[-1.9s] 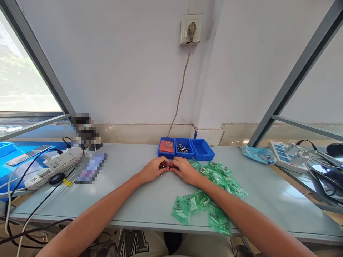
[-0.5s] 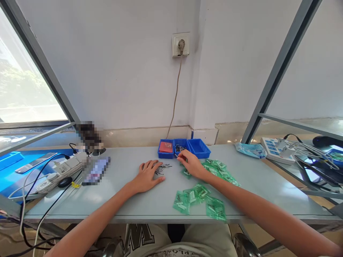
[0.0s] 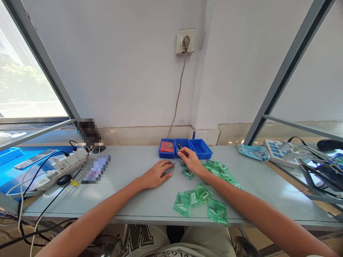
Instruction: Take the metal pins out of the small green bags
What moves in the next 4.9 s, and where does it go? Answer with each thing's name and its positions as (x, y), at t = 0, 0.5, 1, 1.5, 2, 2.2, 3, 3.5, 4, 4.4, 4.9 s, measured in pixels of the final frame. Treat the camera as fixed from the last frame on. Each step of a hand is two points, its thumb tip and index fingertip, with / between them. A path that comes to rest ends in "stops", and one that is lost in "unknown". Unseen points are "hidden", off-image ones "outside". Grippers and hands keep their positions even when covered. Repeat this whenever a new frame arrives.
thin metal pin: hidden hidden hidden hidden hidden hidden hidden hidden (171, 167) (174, 160) (178, 152)
left hand: (172, 175)/(176, 167) (169, 171)/(172, 165) (170, 170)/(173, 166) (169, 168)/(170, 167) (169, 169)/(167, 165) (169, 168)/(168, 167) (168, 166)/(169, 167) (169, 166)/(169, 167) (170, 166)/(170, 167) (169, 166)/(170, 168) (166, 166)/(168, 167)
right hand: (178, 152)/(179, 154) (181, 151)/(180, 152) (179, 153)/(178, 154) (180, 153)/(178, 154) (178, 155)/(179, 156) (180, 152)/(179, 154) (180, 154)/(180, 154) (185, 147)/(184, 152) (174, 167)/(174, 169) (179, 161)/(180, 163) (180, 153)/(179, 156)

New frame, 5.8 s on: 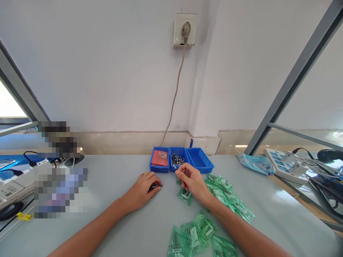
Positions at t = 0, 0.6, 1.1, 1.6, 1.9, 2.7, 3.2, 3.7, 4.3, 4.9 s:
thin metal pin: (175, 168) (182, 164) (181, 163) hidden hidden hidden hidden hidden hidden hidden
thin metal pin: hidden hidden hidden (163, 189) (163, 189) (164, 183) (170, 173) (171, 170) (172, 171) (174, 169)
right hand: (176, 169)/(180, 174) (181, 164)/(184, 172) (182, 163)/(182, 169) (167, 191)/(166, 189) (167, 191)/(167, 192) (170, 184)/(170, 186) (174, 177)/(173, 174) (175, 175)/(173, 174) (174, 174)/(175, 173) (175, 172)/(176, 172)

